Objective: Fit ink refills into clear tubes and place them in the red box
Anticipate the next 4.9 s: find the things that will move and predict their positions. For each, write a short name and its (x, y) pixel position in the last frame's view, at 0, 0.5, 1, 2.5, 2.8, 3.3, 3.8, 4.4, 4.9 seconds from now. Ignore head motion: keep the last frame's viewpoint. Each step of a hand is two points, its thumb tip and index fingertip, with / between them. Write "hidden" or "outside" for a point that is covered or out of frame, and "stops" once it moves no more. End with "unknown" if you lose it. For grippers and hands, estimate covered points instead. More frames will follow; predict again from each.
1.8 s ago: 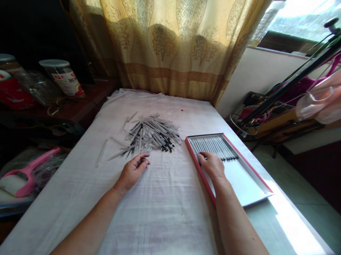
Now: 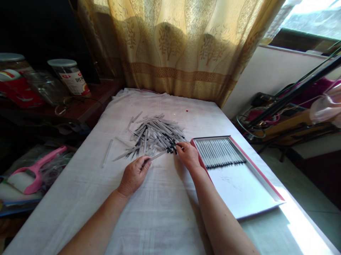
clear pen tube: (158, 155) (158, 157) (158, 156) (161, 158) (162, 161) (162, 157) (161, 156) (164, 160) (166, 160)
black ink refill: hidden (171, 141) (175, 139) (163, 157) hidden hidden hidden hidden hidden
left hand: (150, 162)/(151, 159) (151, 163)/(152, 161) (149, 162)/(151, 158) (152, 164)/(154, 158) (156, 169)/(158, 164) (153, 165)/(154, 161) stops
right hand: (177, 146)/(174, 146) (173, 144)/(172, 145) (180, 142)/(177, 142) (173, 156)/(170, 152) (174, 157)/(171, 153) (182, 152)/(181, 146) (176, 152)/(174, 150) (181, 157)/(180, 156) (180, 159)/(178, 156)

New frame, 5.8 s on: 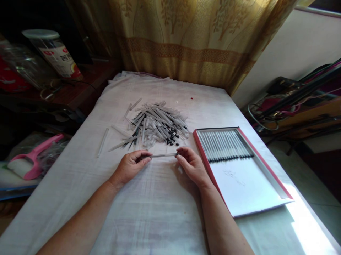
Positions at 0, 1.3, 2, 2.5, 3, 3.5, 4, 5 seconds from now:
clear pen tube: (163, 155) (162, 155) (162, 155) (161, 156) (162, 155) (161, 156) (226, 132) (185, 145)
left hand: (151, 159)/(151, 155) (151, 158)/(146, 156) (150, 158)/(147, 155) (150, 157)/(149, 160) (150, 157)/(150, 157) (152, 160)/(152, 158) (151, 161)/(152, 159) (149, 151)/(148, 146)
right hand: (178, 155)/(175, 153) (177, 156)/(176, 155) (177, 157)/(176, 157) (177, 155)/(177, 155) (177, 155)/(177, 154) (167, 156)/(167, 153) (230, 129)/(229, 130) (192, 146)/(192, 145)

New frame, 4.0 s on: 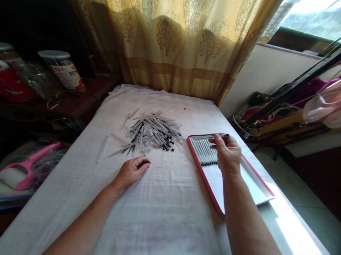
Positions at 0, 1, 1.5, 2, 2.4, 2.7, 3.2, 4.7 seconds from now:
clear pen tube: (213, 137) (179, 150) (174, 154) (170, 158) (164, 164) (162, 165) (160, 163) hidden
clear pen cap: hidden hidden (145, 155) (149, 160) (151, 163) (152, 165) (151, 162) hidden
left hand: (149, 165)/(150, 164) (147, 156)/(146, 152) (145, 158)/(146, 155) (149, 163)/(151, 158) (151, 166)/(150, 164) (152, 167)/(151, 166) (151, 164)/(150, 160) (147, 162)/(149, 158)
right hand: (215, 134)/(216, 136) (186, 150)/(185, 150) (184, 154)/(183, 154) (181, 156)/(179, 156) (176, 164)/(173, 163) (171, 165)/(168, 165) (170, 166)/(167, 167) (173, 144)/(172, 144)

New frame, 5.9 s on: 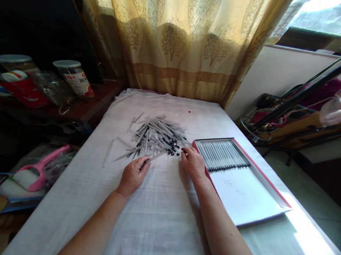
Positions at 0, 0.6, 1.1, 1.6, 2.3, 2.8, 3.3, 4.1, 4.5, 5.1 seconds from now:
clear pen tube: (157, 156) (156, 157) (157, 156) (157, 157) (160, 157) (159, 157) (159, 159) (163, 162) stops
black ink refill: (178, 146) (180, 148) (188, 151) (187, 150) (162, 156) hidden hidden hidden hidden hidden
small black pen end plug: hidden hidden hidden hidden hidden (179, 153) (178, 157) (173, 161) (173, 165) (173, 164)
right hand: (181, 153)/(179, 151) (185, 152)/(183, 151) (205, 147)/(204, 148) (203, 146)/(202, 147) (173, 159)/(172, 148) (178, 155)/(178, 155) (179, 157)/(177, 155) (173, 162)/(171, 159) (174, 163)/(172, 169) (174, 165)/(172, 166)

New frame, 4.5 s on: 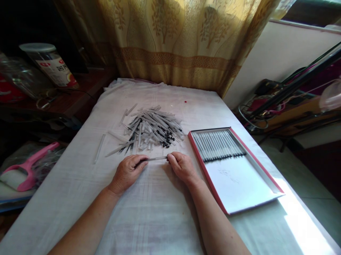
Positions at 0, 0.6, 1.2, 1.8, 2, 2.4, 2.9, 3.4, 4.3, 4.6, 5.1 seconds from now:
clear pen tube: (157, 159) (157, 158) (155, 157) (158, 157) (158, 156) (162, 155) (168, 147) (162, 154) (159, 158) stops
small black pen end plug: (167, 158) (168, 157) (169, 156) (170, 155) (171, 152) hidden hidden hidden hidden hidden hidden
clear pen cap: hidden hidden hidden hidden hidden hidden (143, 146) (141, 152) (144, 157) stops
left hand: (146, 162)/(148, 159) (146, 162)/(148, 158) (146, 161)/(145, 157) (146, 162)/(146, 162) (147, 162)/(146, 161) (144, 151)/(144, 148) (144, 149)/(144, 147) (140, 152)/(136, 150) (146, 155)/(141, 155) stops
right hand: (168, 156)/(167, 162) (168, 158)/(166, 159) (170, 156)/(169, 157) (171, 156)/(170, 156) (169, 157)/(169, 154) (177, 153)/(177, 152) (182, 150)/(180, 148) (178, 153)/(175, 152) (171, 161)/(167, 158) stops

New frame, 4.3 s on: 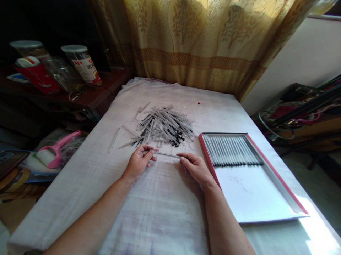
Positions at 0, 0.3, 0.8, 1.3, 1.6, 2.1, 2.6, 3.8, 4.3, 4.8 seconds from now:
clear pen tube: (168, 154) (167, 156) (166, 154) (166, 153) (189, 142) (219, 147) (211, 148) hidden hidden hidden
clear pen tube: hidden hidden hidden hidden hidden hidden hidden (184, 125) (164, 152) (163, 149)
left hand: (156, 150)/(151, 150) (157, 150)/(151, 150) (155, 149)/(150, 148) (155, 148)/(150, 148) (153, 147)/(150, 142) (156, 151)/(154, 148) (155, 151)/(154, 148) (155, 151)/(155, 149) (155, 155)/(157, 148) (153, 154)/(156, 151)
right hand: (179, 159)/(175, 156) (178, 160)/(174, 158) (177, 159)/(173, 156) (176, 158)/(172, 156) (201, 150)/(197, 146) (225, 154)/(223, 153) (218, 152)/(218, 151) (188, 127)/(188, 128) (176, 152)/(174, 153) (190, 139)/(189, 140)

